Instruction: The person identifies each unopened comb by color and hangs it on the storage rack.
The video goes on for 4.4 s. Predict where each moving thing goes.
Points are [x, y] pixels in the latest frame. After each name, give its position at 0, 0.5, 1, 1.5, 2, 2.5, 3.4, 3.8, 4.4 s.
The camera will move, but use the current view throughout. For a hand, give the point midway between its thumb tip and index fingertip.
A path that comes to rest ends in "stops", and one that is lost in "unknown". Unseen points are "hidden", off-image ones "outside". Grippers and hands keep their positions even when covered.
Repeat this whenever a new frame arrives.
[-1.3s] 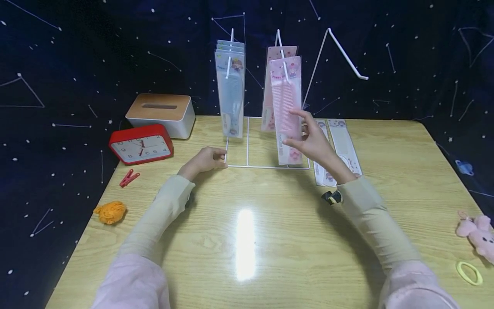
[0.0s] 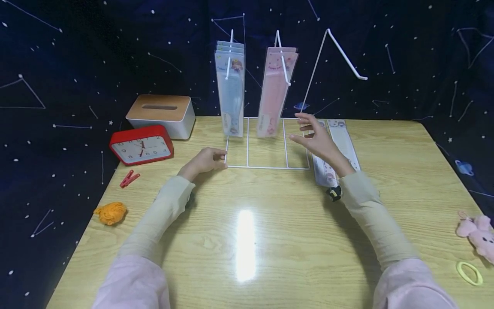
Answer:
packaged white comb: [345, 149] [345, 149] [345, 153] [352, 155] [344, 148] [350, 146] [338, 113] [328, 96] [329, 92]
right hand: [298, 126] [343, 141] [351, 155] [354, 158] [351, 156] [354, 167] [339, 129] [328, 115] [324, 125]

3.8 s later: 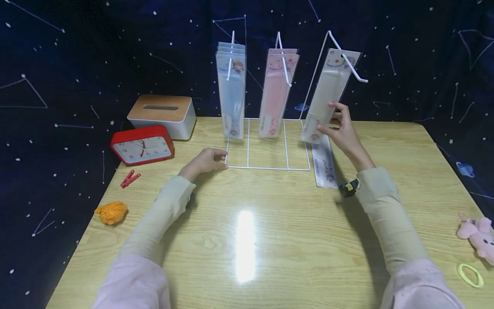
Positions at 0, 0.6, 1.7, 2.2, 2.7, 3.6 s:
packaged white comb: [323, 154] [323, 154] [328, 157] [337, 160] [357, 150] [350, 140]
right hand: [328, 116] [325, 126] [329, 156] [339, 158] [357, 156] [347, 151]

